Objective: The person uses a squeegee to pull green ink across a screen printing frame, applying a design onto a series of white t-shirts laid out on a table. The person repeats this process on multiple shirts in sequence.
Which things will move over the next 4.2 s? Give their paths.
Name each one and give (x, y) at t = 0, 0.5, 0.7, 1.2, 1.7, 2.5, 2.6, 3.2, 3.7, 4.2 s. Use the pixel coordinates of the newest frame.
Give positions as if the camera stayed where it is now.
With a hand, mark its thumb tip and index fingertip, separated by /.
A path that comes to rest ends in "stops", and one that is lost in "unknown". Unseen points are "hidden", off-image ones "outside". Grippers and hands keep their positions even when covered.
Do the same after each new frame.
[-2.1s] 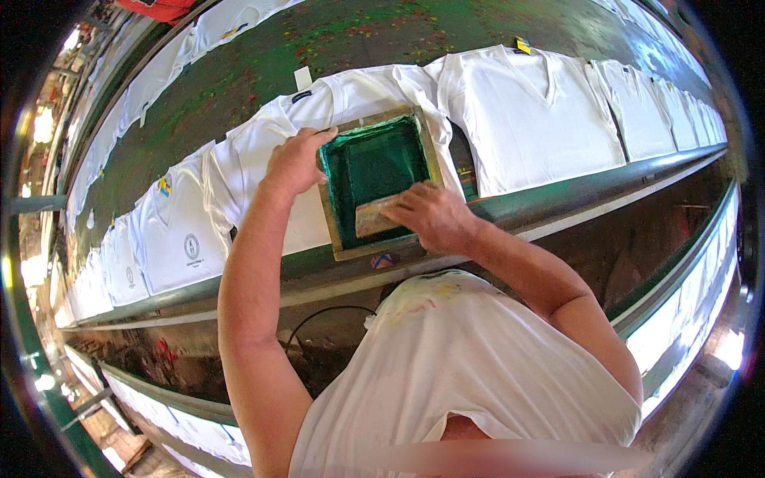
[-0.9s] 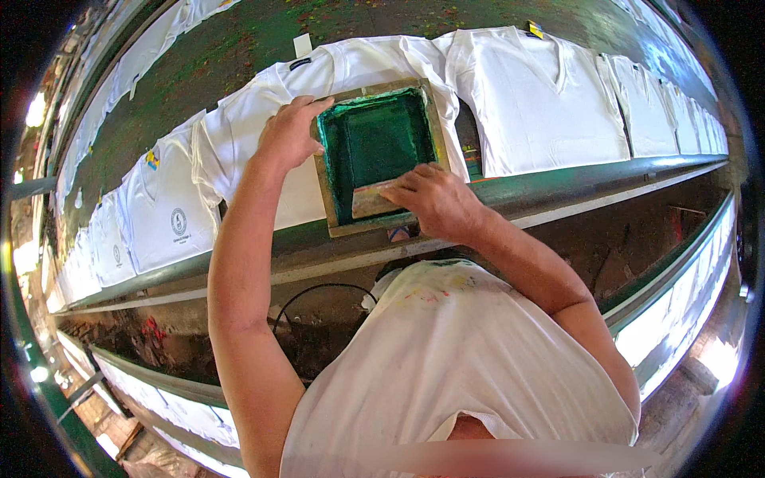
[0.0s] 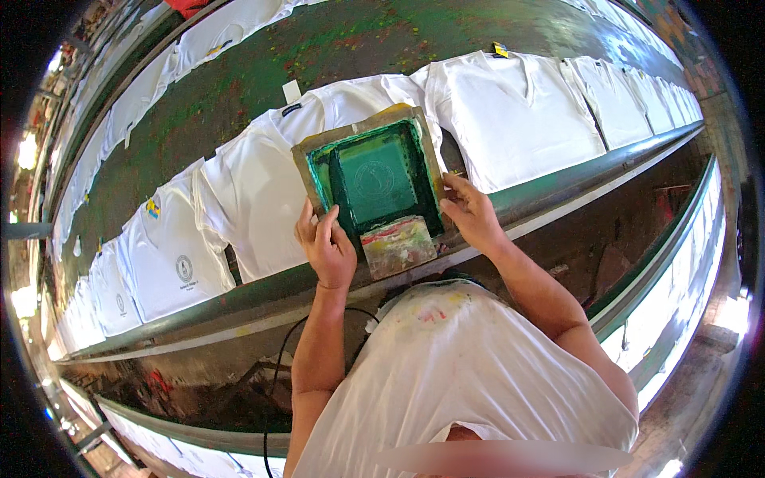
wooden screen printing frame with green ink: (371, 185) (415, 160) (477, 139) (565, 142) (552, 135) stops
paint-stained wooden squeegee: (398, 247) (398, 247) (398, 247) (398, 247) (398, 247) (398, 247) (398, 247) (398, 247) (398, 247) (506, 198)
left hand: (330, 224)/(335, 209) (355, 206)/(352, 189) (423, 177)/(420, 160) (547, 161)/(551, 147) (532, 159)/(535, 147) (530, 160)/(531, 149) (528, 160)/(530, 150) (529, 158)/(530, 149) (528, 158)/(530, 153) (525, 158)/(527, 154)
right hand: (440, 203)/(442, 175) (466, 183)/(466, 158) (520, 164)/(519, 143) (599, 159)/(596, 149) (583, 154)/(579, 143) (580, 156)/(577, 142) (586, 151)/(582, 138) (695, 183)/(699, 157) (613, 171)/(614, 160) (587, 179)/(578, 163)

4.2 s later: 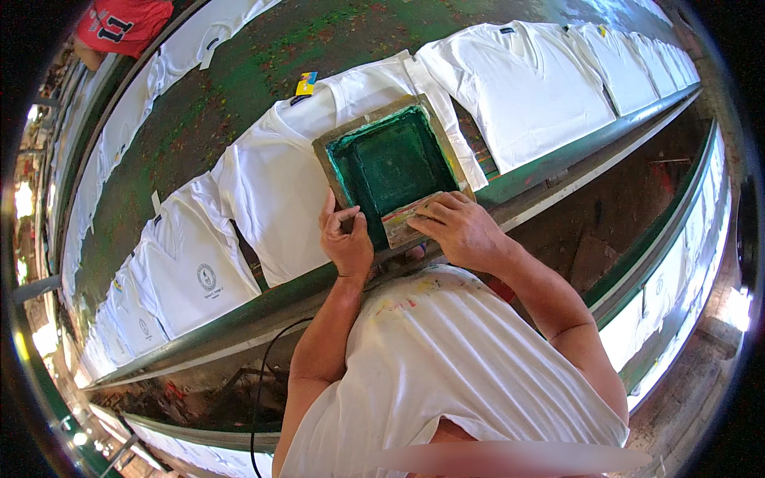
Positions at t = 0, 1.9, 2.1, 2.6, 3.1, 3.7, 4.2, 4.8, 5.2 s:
wooden screen printing frame with green ink: (391, 171) (397, 178) (397, 174) (399, 178) (396, 177) (392, 175) (394, 172) (416, 151) (555, 94)
paint-stained wooden squeegee: (414, 220) (408, 223) (412, 227) (388, 158) (394, 170) (419, 229) (695, 107) stops
left hand: (358, 214)/(357, 210) (331, 168)/(348, 131) (330, 159)/(349, 129) (328, 176)/(340, 130) (323, 176)/(336, 132) (326, 187)/(313, 153) (351, 214)/(348, 191) (374, 210)/(373, 194) (531, 127)/(530, 109)
right hand: (435, 238)/(414, 220) (437, 224)/(405, 208) (439, 236)/(410, 220) (408, 153)/(388, 149) (409, 175)/(382, 168) (431, 245)/(411, 226) (460, 200)/(456, 171) (485, 160)/(477, 137) (591, 120)/(582, 105)

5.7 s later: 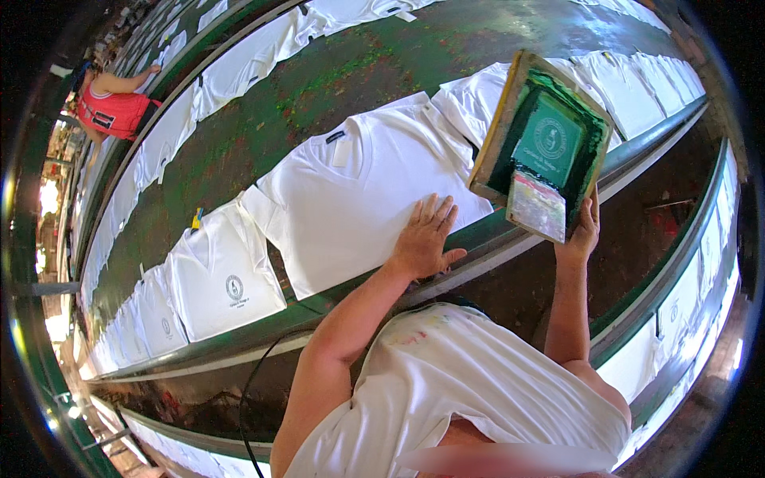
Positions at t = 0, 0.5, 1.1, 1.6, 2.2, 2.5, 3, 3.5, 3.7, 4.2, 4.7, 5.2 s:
wooden screen printing frame with green ink: (545, 143) (595, 161) (560, 146) (512, 132) (419, 199) (456, 194) (415, 199) (429, 197) (419, 200) (412, 199) stops
paint-stained wooden squeegee: (537, 207) (537, 207) (537, 207) (537, 207) (537, 207) (537, 207) (537, 207) (537, 207) (537, 207) (537, 207) (537, 207) (428, 238)
left hand: (462, 251)/(451, 203) (430, 167)/(419, 126) (390, 231)/(361, 199) (456, 243)/(440, 203) (383, 232)/(360, 212) (419, 230)/(406, 207) (384, 235)/(381, 223) (397, 232)/(395, 222) (389, 235)/(386, 225) (383, 238)/(380, 228) (380, 237)/(378, 232) (369, 220)/(360, 183)
right hand: (586, 198)/(586, 178) (630, 234)/(631, 210) (606, 209)/(605, 184) (571, 170)/(563, 148) (487, 200)/(482, 182) (519, 201)/(513, 186) (480, 197)/(475, 185) (494, 199)/(489, 185) (483, 203)/(478, 188) (475, 207)/(473, 190) (470, 214)/(467, 194) (453, 251)/(434, 237)

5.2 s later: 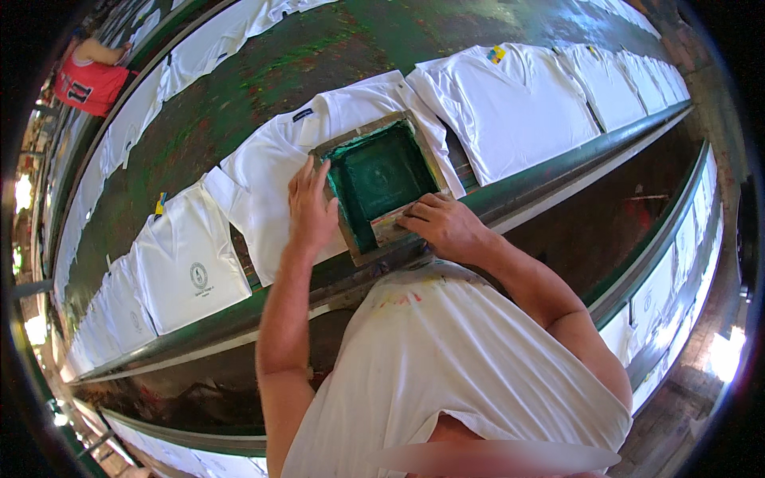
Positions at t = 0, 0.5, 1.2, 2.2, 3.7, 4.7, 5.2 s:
wooden screen printing frame with green ink: (381, 183) (388, 187) (385, 186) (382, 189) (381, 181) (568, 126) (551, 118)
paint-stained wooden squeegee: (402, 222) (380, 173) (401, 228) (377, 171) (588, 156) stops
left hand: (336, 201)/(327, 163) (334, 199)/(335, 146) (332, 199)/(334, 148) (324, 203)/(327, 149) (346, 223)/(348, 205) (549, 145)/(551, 129) (536, 141)/(537, 130)
right hand: (424, 235)/(404, 220) (403, 169)/(384, 167) (426, 229)/(399, 222) (397, 168)/(372, 166) (450, 187)/(447, 166) (601, 141)/(595, 133) (585, 130)/(579, 121)

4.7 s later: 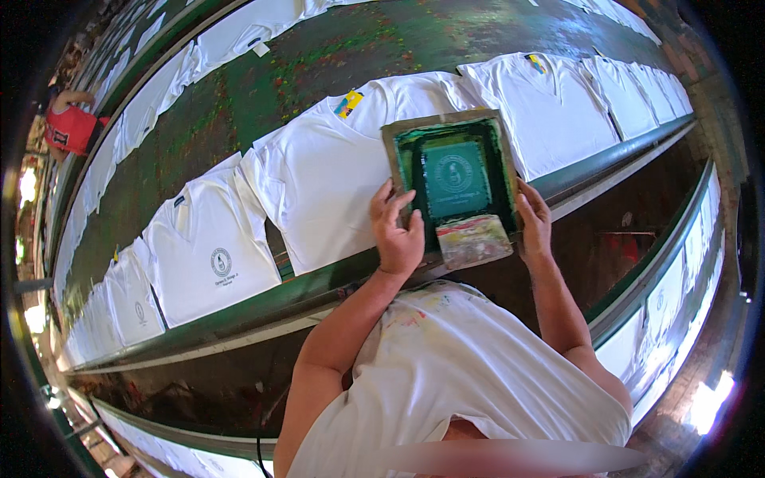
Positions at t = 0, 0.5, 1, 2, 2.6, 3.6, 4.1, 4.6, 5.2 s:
wooden screen printing frame with green ink: (453, 182) (435, 170) stops
paint-stained wooden squeegee: (473, 241) (473, 241) (473, 241) (453, 214) (442, 168) (427, 173) (443, 218) (417, 148) (435, 218)
left hand: (412, 214)/(409, 195) (401, 207)/(400, 195) (396, 209)/(392, 199) (376, 178)/(375, 132) (380, 168)/(387, 127) (368, 185)/(374, 131) (373, 179)/(378, 130) (373, 177)/(380, 130) (371, 181)/(350, 155)
right hand: (515, 195)/(512, 181) (494, 180)/(492, 165) (494, 183)/(487, 170) (479, 227)/(462, 211) (464, 164)/(449, 159) (455, 165)/(431, 160) (474, 212)/(451, 205) (449, 144)/(425, 138) (466, 229)/(448, 216)

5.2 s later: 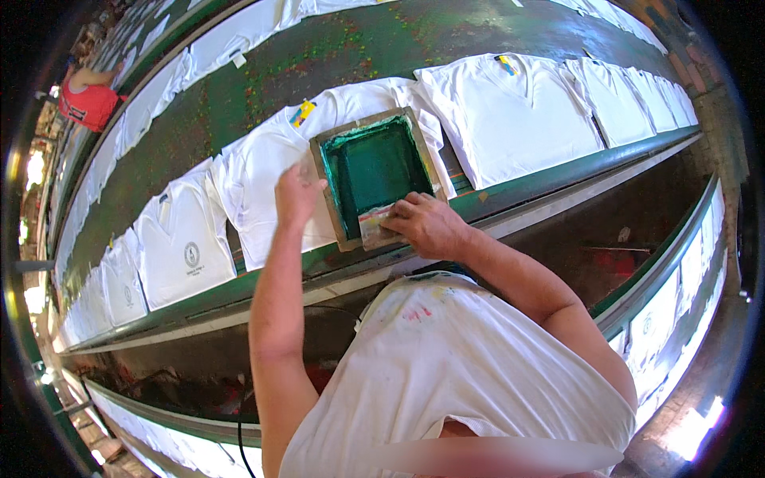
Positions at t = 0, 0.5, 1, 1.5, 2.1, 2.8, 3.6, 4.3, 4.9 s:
wooden screen printing frame with green ink: (377, 174) (375, 174) (419, 148) (565, 129) (559, 131) (556, 133) (550, 129) (557, 126) (557, 131)
paint-stained wooden squeegee: (387, 225) (584, 169) (584, 169) (584, 169) (584, 169) (584, 169) (584, 169) (581, 160) (569, 133)
left hand: (324, 187)/(306, 162) (338, 207)/(337, 186) (373, 193)/(371, 177) (539, 154)/(541, 137) (540, 156)/(543, 145) (535, 160)/(534, 150) (525, 156)/(522, 146) (535, 148)/(524, 128) (525, 148)/(522, 132)
right hand: (407, 237)/(388, 222) (434, 185)/(435, 157) (481, 161)/(473, 141) (600, 147)/(592, 138) (590, 146)/(586, 134) (586, 149)/(582, 136) (581, 145)/(578, 129) (591, 172)/(580, 159) (575, 133)/(567, 128)

